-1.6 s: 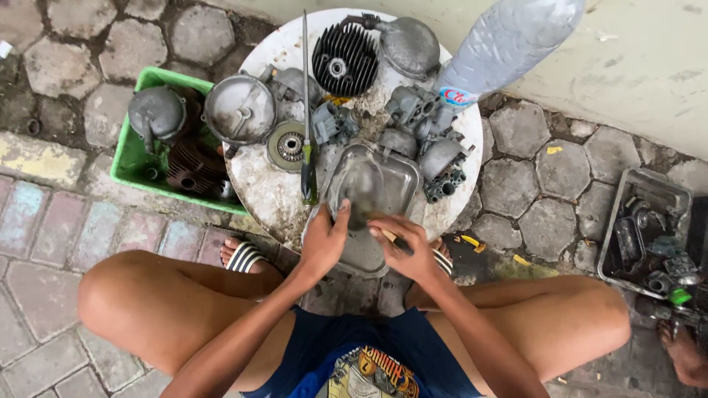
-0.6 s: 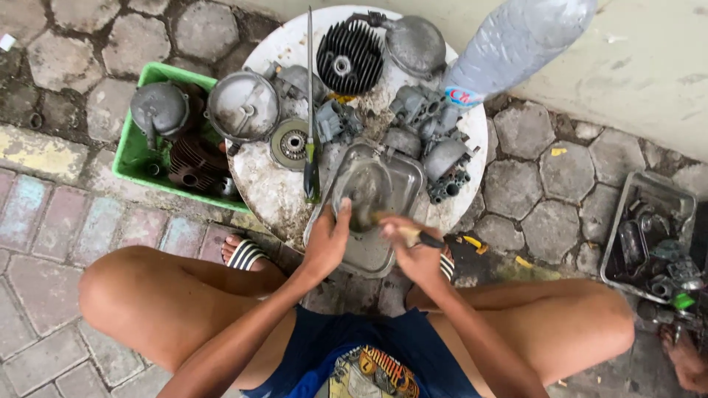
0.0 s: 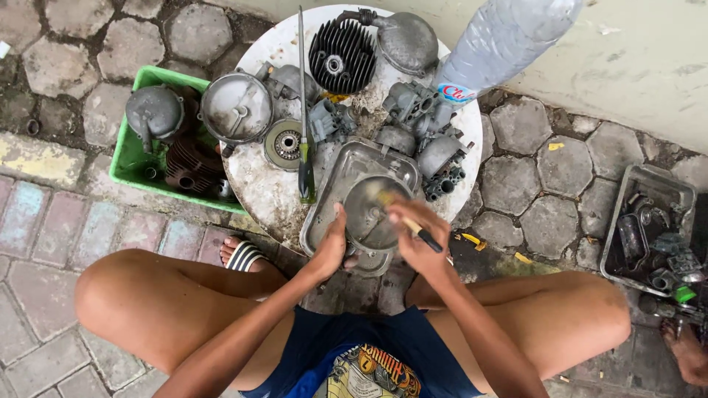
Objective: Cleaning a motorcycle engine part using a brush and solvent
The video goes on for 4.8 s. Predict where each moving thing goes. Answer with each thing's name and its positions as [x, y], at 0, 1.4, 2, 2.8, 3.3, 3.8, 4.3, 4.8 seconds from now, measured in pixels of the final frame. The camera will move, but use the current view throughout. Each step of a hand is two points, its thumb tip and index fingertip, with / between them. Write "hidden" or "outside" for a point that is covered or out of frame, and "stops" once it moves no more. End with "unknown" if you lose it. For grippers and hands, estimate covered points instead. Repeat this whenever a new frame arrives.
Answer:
round gray metal engine cover: [377, 213] [364, 202] [362, 201] [382, 220] [382, 221] [368, 206] [372, 212] [376, 216]
wooden paintbrush with black tip: [407, 220] [402, 217] [410, 213] [390, 239] [403, 228] [403, 226] [430, 216] [439, 214]
left hand: [332, 204]/[362, 239] [335, 211]/[336, 216] [333, 212]/[335, 213] [340, 212]/[368, 243] [341, 215]/[364, 244] [330, 208]/[358, 235] [327, 201]/[368, 232] [332, 207]/[375, 241]
right hand: [391, 220]/[385, 213] [395, 213]/[387, 212] [399, 217]/[392, 208] [380, 232]/[371, 222] [383, 226]/[377, 220] [394, 221]/[385, 216] [416, 206]/[411, 209] [430, 206]/[424, 203]

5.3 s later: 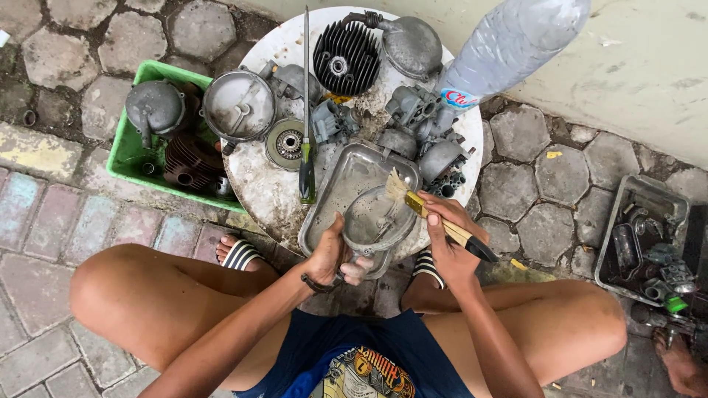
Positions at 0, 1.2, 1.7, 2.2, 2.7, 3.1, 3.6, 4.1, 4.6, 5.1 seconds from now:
round gray metal engine cover: [378, 219] [376, 222] [373, 218] [369, 211] [364, 206] [366, 207] [370, 209] [366, 205] [362, 204] [376, 216]
wooden paintbrush with black tip: [440, 218] [396, 235] [419, 221] [415, 220] [422, 208] [399, 245] [392, 253] [395, 240] [396, 237] [406, 223]
left hand: [335, 209]/[378, 244] [331, 212]/[368, 243] [339, 208]/[359, 238] [345, 211]/[355, 224] [338, 215]/[339, 219] [336, 215]/[339, 220] [339, 218]/[343, 222] [340, 218]/[337, 219] [340, 213]/[335, 217] [333, 210]/[371, 239]
right hand: [433, 211]/[426, 205] [382, 234]/[374, 231] [415, 218]/[411, 220] [401, 221]/[395, 214] [409, 209]/[403, 204] [380, 240]/[371, 236] [384, 249]/[371, 243] [383, 238]/[375, 234] [389, 235]/[377, 225] [394, 223]/[389, 214]

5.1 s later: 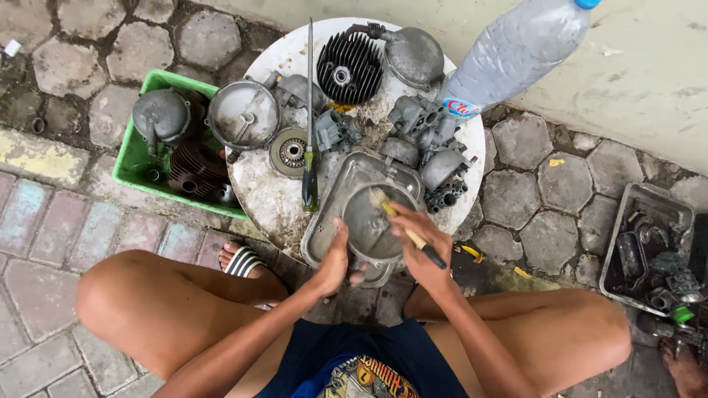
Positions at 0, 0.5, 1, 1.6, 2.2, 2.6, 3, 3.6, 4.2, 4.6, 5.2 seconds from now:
round gray metal engine cover: [378, 222] [387, 235] [394, 240] [395, 248] [395, 248] [385, 235] [377, 220] [377, 220] [375, 222] [372, 206] [370, 203]
wooden paintbrush with black tip: [408, 230] [403, 235] [397, 252] [413, 240] [405, 239] [410, 236] [409, 236] [429, 218] [403, 247] [416, 239] [397, 234]
left hand: [336, 216]/[373, 246] [346, 219]/[383, 254] [350, 224]/[381, 266] [354, 230]/[381, 269] [353, 229]/[389, 260] [356, 225]/[368, 247] [345, 225]/[351, 240] [344, 229]/[359, 242] [345, 229]/[358, 241] [347, 209]/[356, 222] [352, 216]/[345, 217]
right hand: [397, 229]/[391, 221] [400, 246]/[382, 227] [390, 255]/[378, 245] [397, 246]/[385, 236] [392, 244]/[383, 237] [395, 238]/[390, 236] [399, 234]/[393, 233] [415, 218]/[408, 212] [397, 250]/[380, 237] [401, 242]/[391, 235] [389, 236]/[382, 233]

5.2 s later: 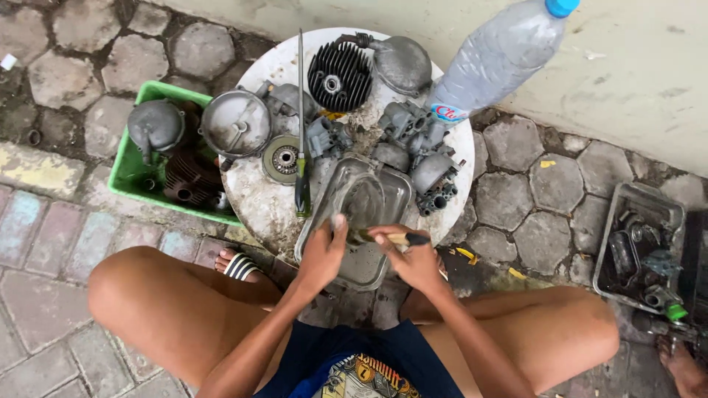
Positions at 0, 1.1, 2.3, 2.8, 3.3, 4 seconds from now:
round gray metal engine cover: [362, 207] [358, 216] [377, 239] [384, 245] [370, 231] [371, 228]
wooden paintbrush with black tip: [389, 237] [384, 246] [398, 238] [401, 238] stops
left hand: [344, 219]/[339, 221] [330, 230]/[334, 230] [337, 229]/[377, 256] [348, 235]/[375, 258] [336, 228]/[356, 251] [334, 228]/[356, 249]

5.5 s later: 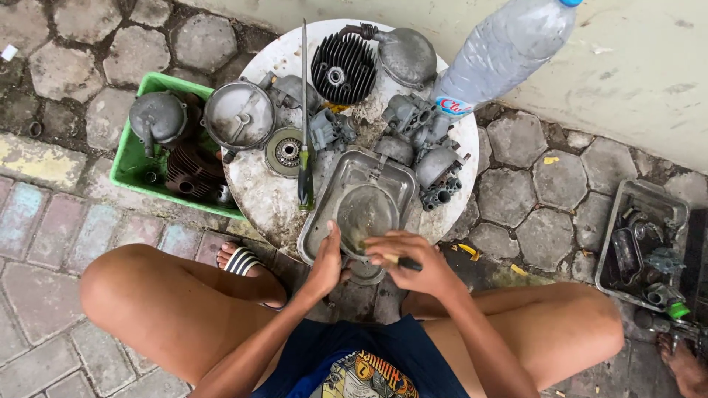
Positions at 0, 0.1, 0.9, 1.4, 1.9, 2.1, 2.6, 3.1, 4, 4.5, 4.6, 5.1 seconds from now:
round gray metal engine cover: [367, 222] [366, 219] [366, 221] [360, 217] [370, 226] [373, 229] [380, 233] [382, 233] [371, 224] stops
wooden paintbrush with black tip: [389, 256] [398, 242] [413, 222] [406, 227] [400, 239] [400, 240] [392, 241] [410, 225] [404, 234] [412, 228] [402, 238] [415, 227]
left hand: [332, 222]/[354, 243] [333, 224]/[350, 242] [331, 223]/[354, 243] [333, 227]/[334, 233] [338, 228]/[357, 248] [332, 222]/[366, 248] [337, 225]/[371, 252] [344, 224]/[361, 249] [333, 224]/[353, 246] stops
right hand: [381, 255]/[365, 247] [388, 247]/[374, 238] [401, 226]/[390, 218] [390, 229]/[385, 227] [392, 239]/[376, 233] [385, 240]/[374, 235] [380, 236]/[370, 230] [388, 224]/[382, 220] [391, 235]/[387, 232] [395, 233]/[391, 229] [393, 239]/[388, 237] [399, 228]/[390, 218]

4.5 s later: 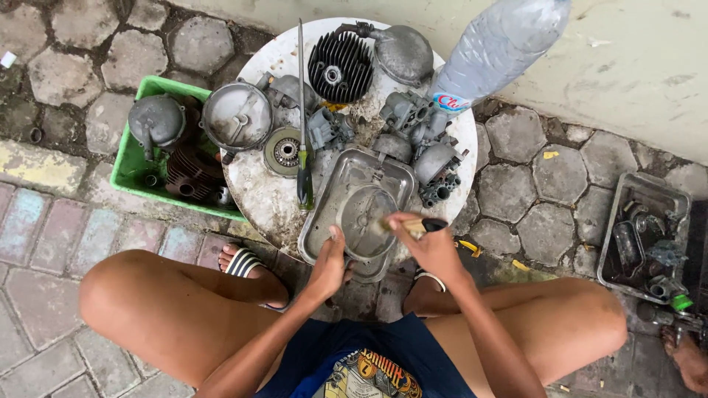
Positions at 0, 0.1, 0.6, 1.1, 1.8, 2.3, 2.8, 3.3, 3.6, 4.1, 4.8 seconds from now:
round gray metal engine cover: [368, 222] [369, 220] [371, 224] [371, 228] [381, 238] [369, 221] [367, 220] [381, 234] [385, 239] [373, 225] [366, 216]
wooden paintbrush with black tip: [410, 226] [401, 235] [413, 224] [410, 228] [404, 235] [406, 230] [401, 229] [389, 245] [404, 233] stops
left hand: [332, 219]/[355, 241] [331, 231]/[349, 249] [333, 225]/[353, 246] [333, 222]/[363, 246] [341, 227]/[380, 253] [331, 219]/[363, 244] [328, 221]/[356, 243] [338, 229]/[374, 251] [344, 232]/[380, 256] [336, 229]/[361, 249] [331, 235]/[349, 252]
right hand: [394, 230]/[389, 227] [392, 237]/[387, 234] [397, 226]/[389, 216] [391, 237]/[382, 224] [393, 243]/[373, 230] [393, 234]/[381, 228] [388, 237]/[376, 225] [381, 247]/[368, 236] [386, 233]/[375, 226] [388, 238]/[382, 233] [392, 228]/[387, 226]

